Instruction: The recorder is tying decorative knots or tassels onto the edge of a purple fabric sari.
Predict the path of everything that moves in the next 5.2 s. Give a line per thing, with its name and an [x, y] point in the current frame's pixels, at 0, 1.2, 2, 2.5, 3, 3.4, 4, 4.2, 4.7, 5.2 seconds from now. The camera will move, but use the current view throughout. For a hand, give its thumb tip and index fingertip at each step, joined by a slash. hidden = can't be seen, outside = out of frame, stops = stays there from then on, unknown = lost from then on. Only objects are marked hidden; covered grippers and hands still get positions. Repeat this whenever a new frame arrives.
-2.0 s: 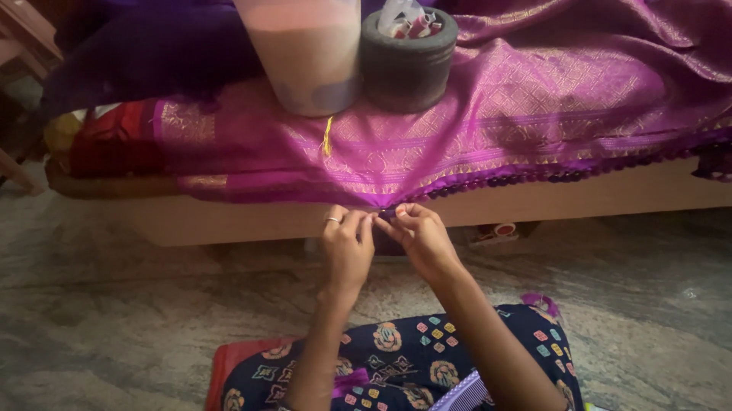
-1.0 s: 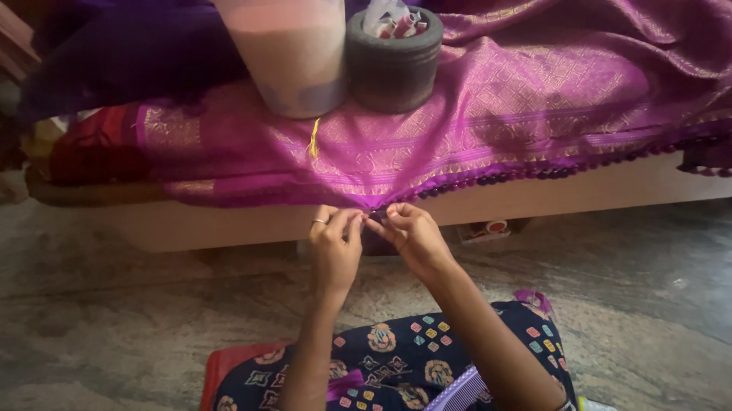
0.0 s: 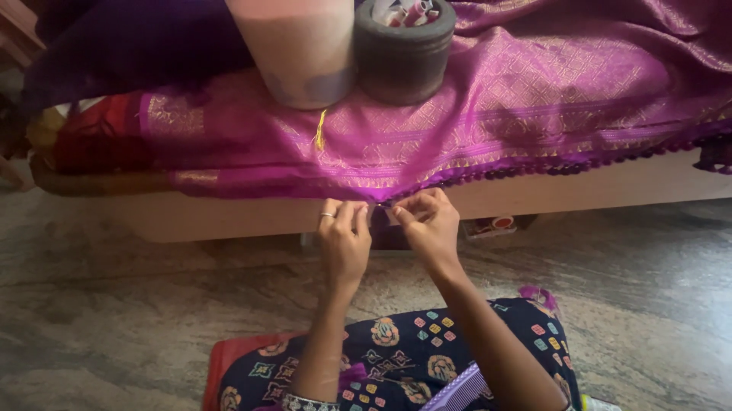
purple sari with gold pattern: [471, 104] [477, 107] [471, 108] [472, 107] [473, 107] [474, 109] stops
left hand: [362, 205]/[361, 204] [383, 204]/[378, 199] [378, 205]/[370, 200] [373, 200]/[371, 198] [373, 198]/[373, 198] [368, 198]/[364, 199] [376, 192]/[393, 207] [381, 181]/[385, 203] [369, 192]/[375, 211] [370, 214]/[371, 213]
right hand: [397, 208]/[398, 206] [393, 201]/[391, 190] [386, 201]/[386, 191] [385, 210]/[383, 193] [385, 204]/[385, 197] [395, 197]/[397, 196] [403, 194]/[407, 191] [403, 189]/[405, 189] [392, 199]/[396, 197] [380, 227]/[383, 219]

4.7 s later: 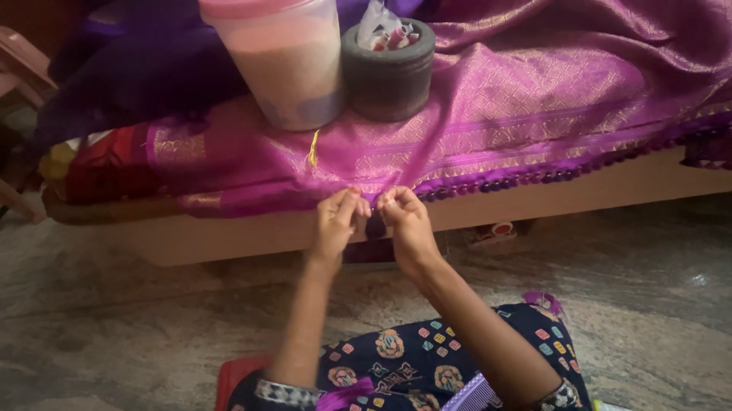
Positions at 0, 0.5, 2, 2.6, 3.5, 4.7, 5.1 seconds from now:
purple sari with gold pattern: [460, 118] [457, 114] [435, 104] [432, 118] [431, 116] [440, 101] [439, 115]
large metal scissors: hidden hidden hidden hidden [433, 295] [439, 258] [453, 247]
dark purple thread tassel: [375, 224] [371, 225] [358, 215] [364, 206] [363, 203] [358, 200] [364, 222]
left hand: [360, 195]/[367, 214] [363, 217]/[364, 216] [336, 210]/[340, 215] [340, 203]/[344, 204] [340, 210]/[343, 210] [347, 209]/[343, 206] [358, 210]/[364, 216]
right hand: [383, 201]/[386, 198] [373, 229]/[375, 221] [355, 213]/[349, 216] [447, 356]/[448, 347] [462, 347]/[464, 338] [454, 288]/[466, 296] [474, 279]/[483, 280]

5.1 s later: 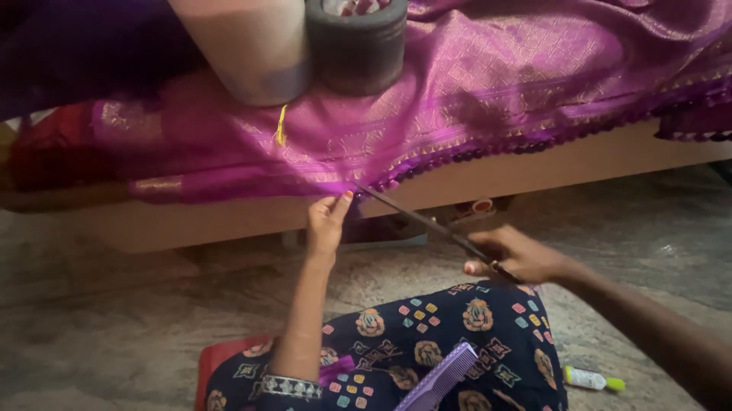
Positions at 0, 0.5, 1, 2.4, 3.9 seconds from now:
large metal scissors: [446, 233] [442, 208] [435, 204] stops
right hand: [468, 265]/[476, 266] [466, 246]/[485, 224] [464, 244]/[491, 218] [464, 236]/[481, 214] [461, 242]/[458, 215]

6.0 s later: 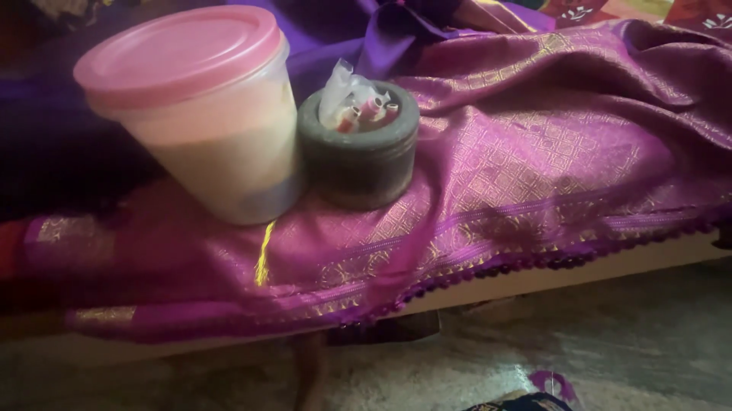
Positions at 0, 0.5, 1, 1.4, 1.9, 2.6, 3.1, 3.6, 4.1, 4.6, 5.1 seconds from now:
purple sari with gold pattern: [440, 200] [440, 200] [440, 200] [457, 202] [457, 199] [459, 203] [461, 204] [448, 204] [440, 204] stops
dark purple thread tassel: [351, 328] [351, 328] [351, 328] [354, 334] [371, 333] hidden hidden [351, 351] [346, 342] [351, 342] [336, 343]
left hand: [321, 326]/[325, 311] [316, 328]/[316, 309] [312, 312]/[308, 299] [320, 300]/[326, 303] [361, 313]/[362, 309] [367, 317]/[366, 313] [370, 320]/[375, 317] [380, 325]/[379, 317] [372, 319]/[371, 316] [342, 313]/[353, 312] [327, 310]/[340, 306]

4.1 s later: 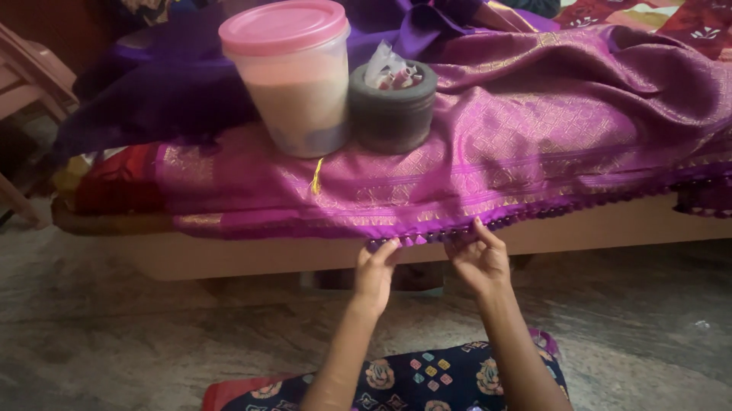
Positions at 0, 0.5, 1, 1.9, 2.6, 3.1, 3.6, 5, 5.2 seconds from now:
dark purple thread tassel: [373, 247] [377, 242] [365, 243] [367, 249] [363, 248] [368, 247] [361, 247] [359, 241] hidden
left hand: [392, 243]/[392, 241] [368, 233]/[377, 234] [356, 231]/[366, 230] [362, 232]/[370, 232] [356, 233]/[363, 233] [356, 237]/[364, 237] [351, 236]/[358, 234] [336, 250]/[351, 242] [319, 277]/[335, 265]
right hand: [478, 219]/[472, 218] [481, 219]/[476, 219] [479, 217]/[477, 219] [568, 194]/[569, 193] [571, 233]/[572, 228] unknown

